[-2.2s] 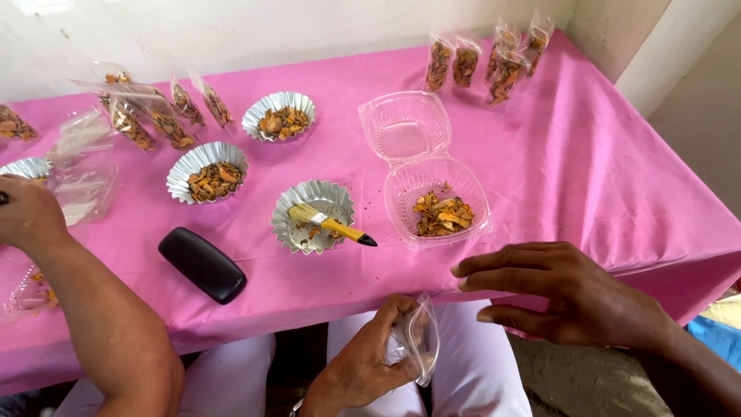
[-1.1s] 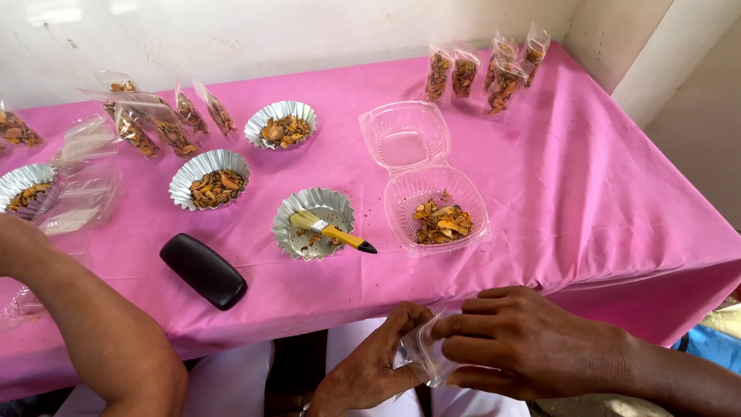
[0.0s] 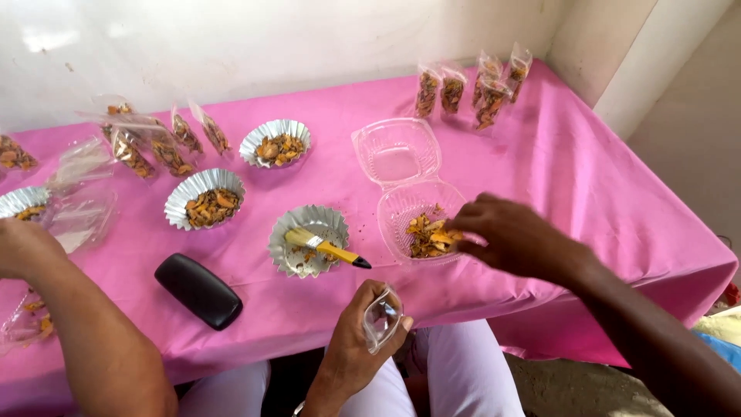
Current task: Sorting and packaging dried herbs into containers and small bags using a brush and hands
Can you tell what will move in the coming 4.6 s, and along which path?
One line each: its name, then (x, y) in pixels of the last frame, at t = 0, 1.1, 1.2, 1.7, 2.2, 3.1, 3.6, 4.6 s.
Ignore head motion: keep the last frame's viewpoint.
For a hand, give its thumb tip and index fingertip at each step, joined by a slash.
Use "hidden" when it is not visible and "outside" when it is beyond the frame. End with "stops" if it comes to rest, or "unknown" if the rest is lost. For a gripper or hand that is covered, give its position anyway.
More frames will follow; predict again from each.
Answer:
small clear zip bag: (382, 319) (402, 270) stops
left hand: (410, 320)/(396, 311) (426, 277)/(416, 271) (427, 277)/(419, 271) (429, 276)/(421, 266) (421, 278)/(409, 271) (425, 272)/(415, 266) (423, 273)/(413, 266) (425, 274)/(417, 262)
right hand: (456, 244)/(445, 229) (438, 215)/(430, 208) (440, 216)/(429, 206) (429, 253)/(415, 248) (434, 234)/(427, 228) (438, 215)/(436, 215) (433, 230)/(414, 219) (414, 245)/(409, 240)

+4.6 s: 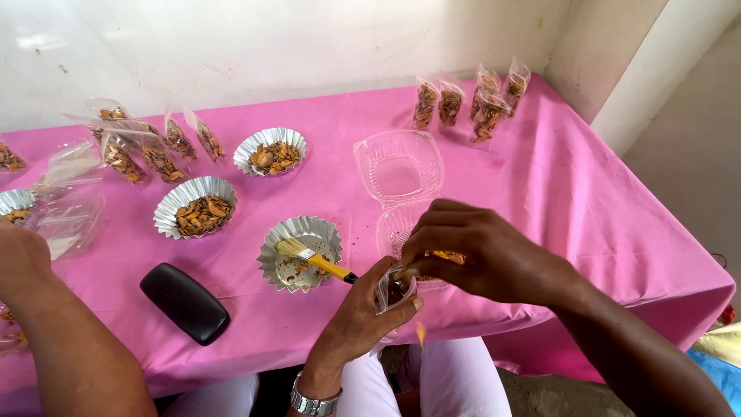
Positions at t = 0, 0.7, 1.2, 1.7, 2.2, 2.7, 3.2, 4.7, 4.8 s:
small clear zip bag: (395, 291) (377, 298) (379, 306) (385, 316) (390, 312) (374, 309) (390, 293) (361, 311) (364, 306)
left hand: (421, 298)/(413, 284) (405, 304)/(391, 298) (406, 315)/(392, 304) (412, 323)/(400, 316) (417, 319)/(404, 314) (400, 316)/(391, 307) (415, 302)/(408, 291) (398, 320)/(390, 310) (397, 319)/(390, 306)
right hand: (410, 272)/(405, 265) (463, 369)/(455, 366) outside (439, 386)/(434, 380) (410, 307)/(400, 276) (430, 240)/(436, 245) (424, 232)/(406, 227) (434, 232)/(418, 223) (435, 244)/(418, 236)

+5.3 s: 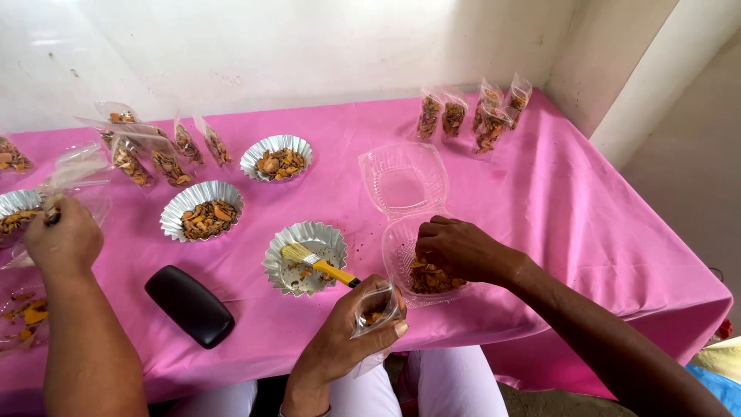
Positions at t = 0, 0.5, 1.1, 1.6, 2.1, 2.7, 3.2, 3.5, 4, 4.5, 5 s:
small clear zip bag: (375, 313) (371, 313) (382, 311) (373, 317) (370, 316) (376, 311) (378, 311) (359, 313) (323, 281) (345, 204) (344, 212)
left hand: (407, 325)/(398, 316) (403, 324)/(394, 316) (413, 321)/(409, 307) (408, 328)/(408, 304) (403, 326)/(395, 317) (409, 321)/(397, 316) (410, 322)/(410, 291) (396, 324)/(403, 280) (352, 316)/(358, 240) (282, 284)/(282, 263) (263, 303)/(266, 284)
right hand: (420, 257)/(422, 260) (431, 263)/(415, 259) (421, 254)/(412, 258) (418, 266)/(385, 276) (435, 283)/(410, 275) (418, 260)/(407, 260) (388, 288)/(375, 281) (374, 314)/(342, 296) (378, 249)/(357, 234) (353, 187)/(358, 171) (348, 203)/(362, 184)

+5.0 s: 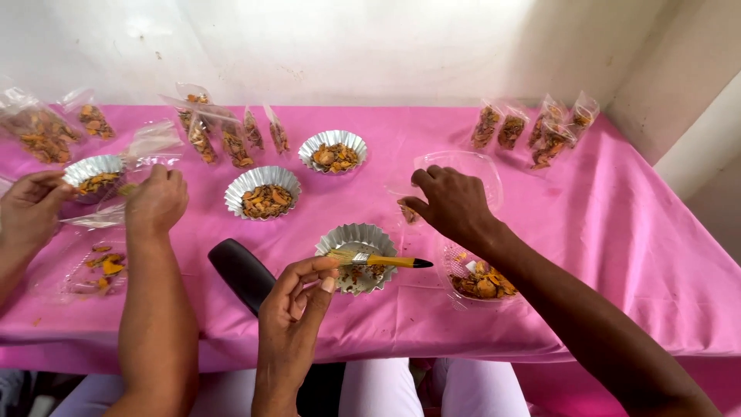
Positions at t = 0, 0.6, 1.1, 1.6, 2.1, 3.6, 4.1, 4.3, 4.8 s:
yellow-handled brush: (375, 261) (393, 261) stops
left hand: (329, 282)/(331, 265) (196, 367)/(207, 337) (188, 376)/(202, 366) outside outside (85, 388)/(34, 344) (176, 344)/(151, 294) (198, 326)/(171, 281) (356, 312)/(358, 320)
right hand: (404, 200)/(418, 184) (407, 200)/(412, 158) (414, 196)/(426, 146) (358, 232)/(345, 160) (182, 319)/(111, 223) (357, 206)/(343, 127) unknown

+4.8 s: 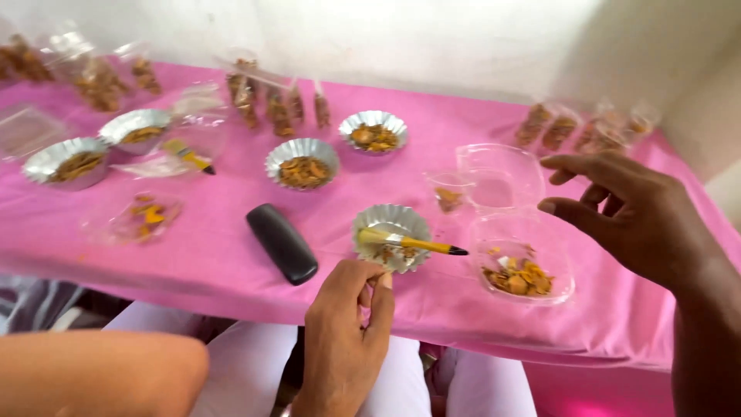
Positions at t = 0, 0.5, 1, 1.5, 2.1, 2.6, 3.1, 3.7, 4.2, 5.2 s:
small clear zip bag: (448, 193) (448, 193) (448, 193) (448, 193) (448, 193) (451, 190) (452, 191) (457, 192) (458, 194) (467, 188)
dried herb slice: hidden hidden hidden (511, 265) (509, 221) (468, 147) (451, 146) (453, 148) (452, 171) hidden
left hand: (384, 285)/(385, 293) (440, 307)/(444, 308) (430, 234)/(430, 218) (427, 192)/(431, 162) (432, 187)/(435, 163) (433, 193)/(446, 166) (433, 197)/(447, 169) (440, 193)/(447, 171) (441, 181)/(447, 177) (459, 194)/(495, 191)
right hand: (549, 213)/(545, 167) (529, 264)/(511, 257) (513, 282)/(506, 270) (514, 267)/(514, 257) (510, 229)/(512, 220) (468, 156)/(476, 144) (453, 153)/(458, 142) (454, 156)/(459, 145) (461, 172)/(462, 173) (464, 166)/(456, 176)

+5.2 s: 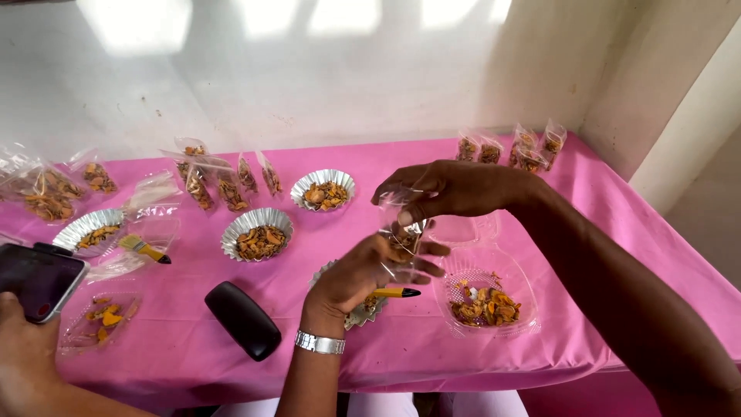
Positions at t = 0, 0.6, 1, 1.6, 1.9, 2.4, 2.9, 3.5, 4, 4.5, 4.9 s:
small clear zip bag: (403, 235) (391, 248) (405, 273) (431, 308) (437, 314) (435, 318) stops
dried herb slice: hidden hidden hidden (466, 266) (460, 247) (447, 270) (451, 258) (453, 280) (449, 262) (457, 275) (453, 256)
left hand: (394, 242)/(433, 232) (403, 274)/(416, 242) (420, 298)/(431, 266) (451, 338)/(455, 309) (454, 344)/(460, 316) stops
right hand: (393, 218)/(391, 225) (429, 214)/(412, 181) (473, 320)/(453, 297) (467, 269)/(466, 263) (463, 244)/(461, 235) (453, 261)/(451, 258) (462, 253)/(462, 247) (461, 269)/(458, 264) (461, 256)/(460, 249) (468, 265)/(466, 261) (468, 251)/(468, 242)

